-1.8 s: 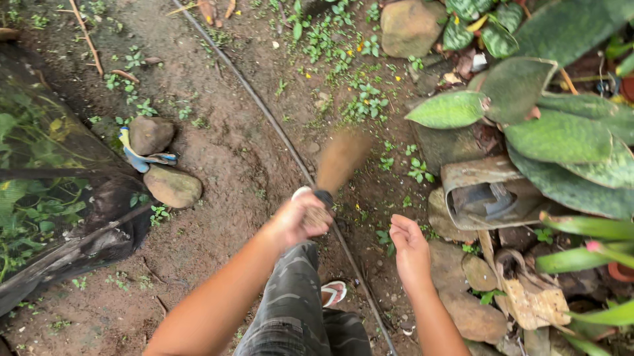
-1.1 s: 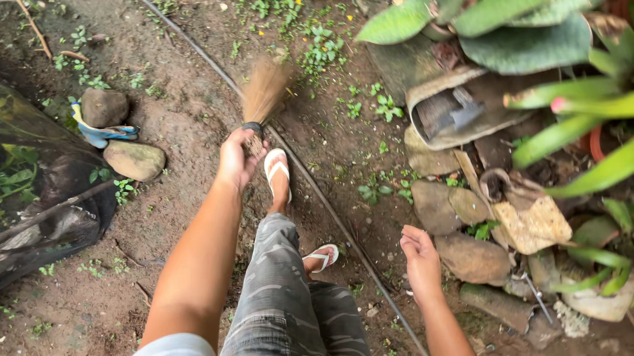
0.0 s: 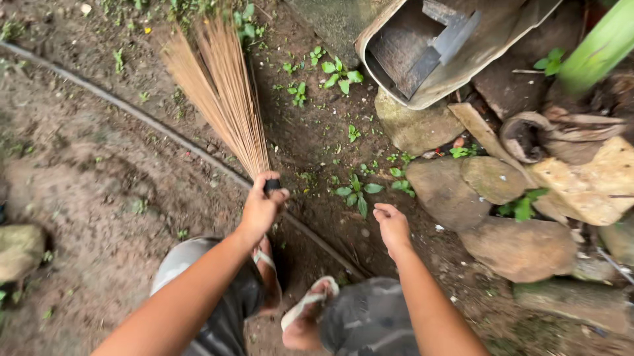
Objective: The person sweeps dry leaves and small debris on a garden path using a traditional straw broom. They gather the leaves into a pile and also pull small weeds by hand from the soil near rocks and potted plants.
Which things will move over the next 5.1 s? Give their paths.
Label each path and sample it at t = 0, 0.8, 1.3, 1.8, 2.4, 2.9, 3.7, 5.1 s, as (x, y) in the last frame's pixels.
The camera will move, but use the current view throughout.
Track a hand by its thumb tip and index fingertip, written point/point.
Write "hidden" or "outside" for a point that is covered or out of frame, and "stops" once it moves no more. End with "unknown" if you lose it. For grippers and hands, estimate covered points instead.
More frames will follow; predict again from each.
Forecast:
straw broom: (233, 111) (254, 128) (261, 125) (261, 123) (257, 123) (253, 126) (254, 128) (203, 84)
dark green long-leaved weed: (357, 193) (355, 195) (350, 197) (354, 199) (354, 173) (332, 156) stops
left hand: (285, 194)/(279, 177) (307, 202)/(297, 177) (314, 198)/(304, 175) (317, 197)/(306, 174) (317, 195)/(307, 171) (315, 196)/(304, 171) (313, 198)/(302, 173) (274, 104)/(254, 90)
right hand: (376, 211)/(376, 207) (359, 187)/(364, 186) (355, 191)/(368, 189) (359, 196)/(363, 197) (359, 167)/(363, 166) (355, 164)/(354, 163) (361, 185)/(362, 184) (346, 87)/(340, 86)

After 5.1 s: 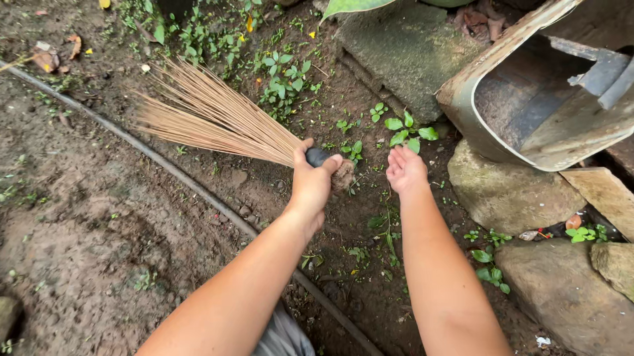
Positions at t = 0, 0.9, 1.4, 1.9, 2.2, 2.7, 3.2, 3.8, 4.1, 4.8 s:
straw broom: (253, 129) (251, 131) (256, 132) (249, 136) (249, 135) (249, 134) (241, 142) (238, 141) (241, 138) (249, 145)
bright green broad-leaved weed: (409, 131) (388, 143) (389, 162) (389, 140) (386, 144) (368, 171) (356, 175) (352, 176) (353, 188) (356, 195)
small green leafy weed: (353, 151) (353, 151) (353, 151) (353, 151) (353, 151) (353, 151) (351, 163) (347, 164) (350, 176) (343, 192)
left hand: (339, 157)/(312, 140) (343, 156)/(314, 140) (343, 156)/(314, 140) (339, 162)/(311, 145) (339, 163)/(311, 146) (338, 162)/(311, 144) (331, 175)/(305, 154) (332, 172)/(306, 150) (335, 171)/(309, 150) (343, 207)/(321, 189)
right hand: (406, 147)/(397, 147) (403, 137)/(398, 136) (400, 151)/(396, 153) (412, 131)/(397, 132) (408, 136)/(402, 135) (379, 149)/(378, 152) (351, 151)/(370, 149) (359, 156)/(368, 152) (361, 177)/(365, 181) (406, 232)/(409, 241)

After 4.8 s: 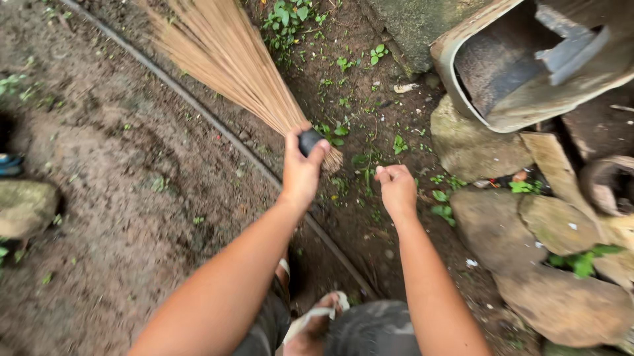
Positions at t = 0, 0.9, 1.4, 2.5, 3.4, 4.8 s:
straw broom: (253, 79) (429, 281) (97, 147) (303, 325) (140, 93) outside
left hand: (327, 142)/(311, 125) (375, 312)/(384, 272) (134, 333)/(151, 219) outside/(272, 355) (107, 221)/(150, 167) (200, 0)/(210, 12)
right hand: (379, 170)/(381, 177) (514, 316)/(513, 299) (510, 342)/(509, 317) outside/(470, 351) (351, 191)/(357, 176) (299, 32)/(312, 21)

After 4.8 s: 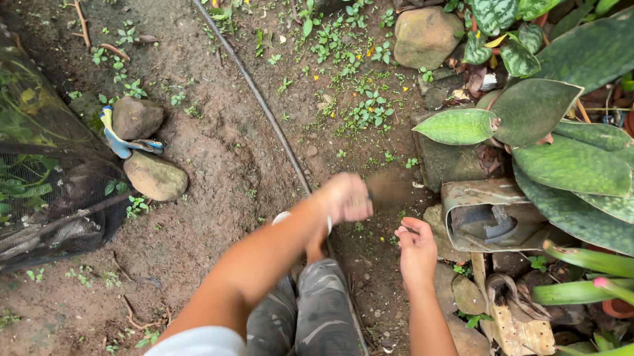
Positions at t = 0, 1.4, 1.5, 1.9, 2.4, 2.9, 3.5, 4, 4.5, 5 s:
straw broom: (376, 193) (242, 24) (279, 44) (303, 80) outside (351, 138) outside outside outside (290, 15)
left hand: (363, 186)/(364, 190) (256, 75)/(239, 54) (275, 92)/(271, 74) (261, 71)/(266, 74) (194, 11)/outside (329, 141)/(333, 148) outside (293, 19)/(304, 22) (247, 26)/(254, 24) outside/(252, 8)
right hand: (401, 230)/(404, 221) (402, 143)/(403, 135) (400, 139)/(400, 132) (374, 119)/(377, 113) (330, 122)/(337, 116) (348, 169)/(357, 166) (349, 152)/(355, 148) (344, 141)/(350, 137) (332, 133)/(339, 129) (333, 128)/(339, 123)

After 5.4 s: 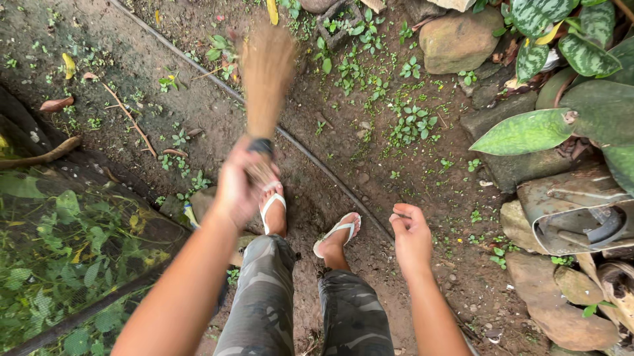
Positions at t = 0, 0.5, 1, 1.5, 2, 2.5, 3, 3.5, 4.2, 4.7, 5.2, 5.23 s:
straw broom: (265, 97) (338, 161) (249, 105) (263, 165) (228, 124) (307, 140) (241, 72) (321, 100) (343, 92) (340, 94) (338, 85) (339, 84)
left hand: (255, 159)/(258, 138) (304, 170)/(312, 183) (241, 161)/(242, 140) (208, 173)/(221, 178) (197, 180)/(207, 152) (252, 135)/(254, 134) (299, 134)/(256, 104) (372, 142)/(366, 129) (393, 129)/(400, 116) (382, 139)/(393, 127) (390, 129)/(404, 114) (392, 127)/(406, 110)
right hand: (392, 217)/(396, 207) (397, 217)/(401, 208) (392, 215)/(396, 205) (390, 224)/(395, 214) (380, 221)/(385, 211) (400, 218)/(403, 209) (423, 222)/(427, 215) (422, 189)/(423, 185) (424, 167)/(423, 164) (395, 169)/(397, 176) (392, 176)/(394, 177) (393, 177)/(394, 178)

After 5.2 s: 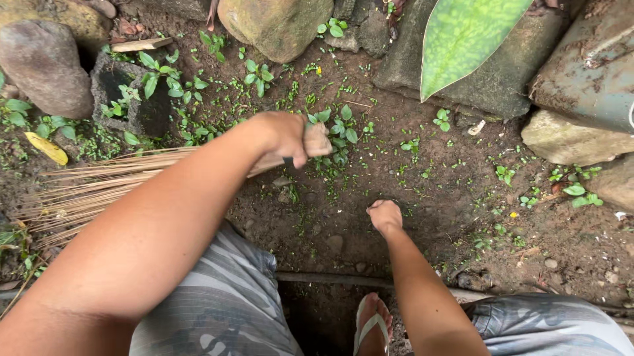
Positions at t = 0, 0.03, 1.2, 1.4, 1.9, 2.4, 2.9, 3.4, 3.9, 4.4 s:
straw broom: (158, 173) (159, 170) (198, 144) (201, 143) (194, 148) (191, 149) (180, 135) (168, 144) (165, 146) (167, 151)
small round-leaved weed: (442, 120) (442, 120) (442, 120) (442, 120) (436, 121) (426, 126) (366, 135) hidden hidden hidden
left hand: (296, 167)/(300, 133) (296, 162)/(298, 127) (309, 129)/(298, 89) (312, 130)/(300, 92) (311, 133)/(299, 90) (304, 132)/(292, 92) (298, 108)/(277, 71) (296, 108)/(272, 69) (296, 110)/(273, 71) (298, 118)/(279, 79)
right hand: (368, 211)/(371, 210) (369, 211)/(372, 210) (409, 151)/(405, 152) (413, 152)/(409, 154) (449, 118)/(432, 128) (433, 126)/(428, 126) (367, 127)/(367, 131) (345, 128)/(357, 130) (354, 140)/(358, 140) (342, 124)/(356, 133)

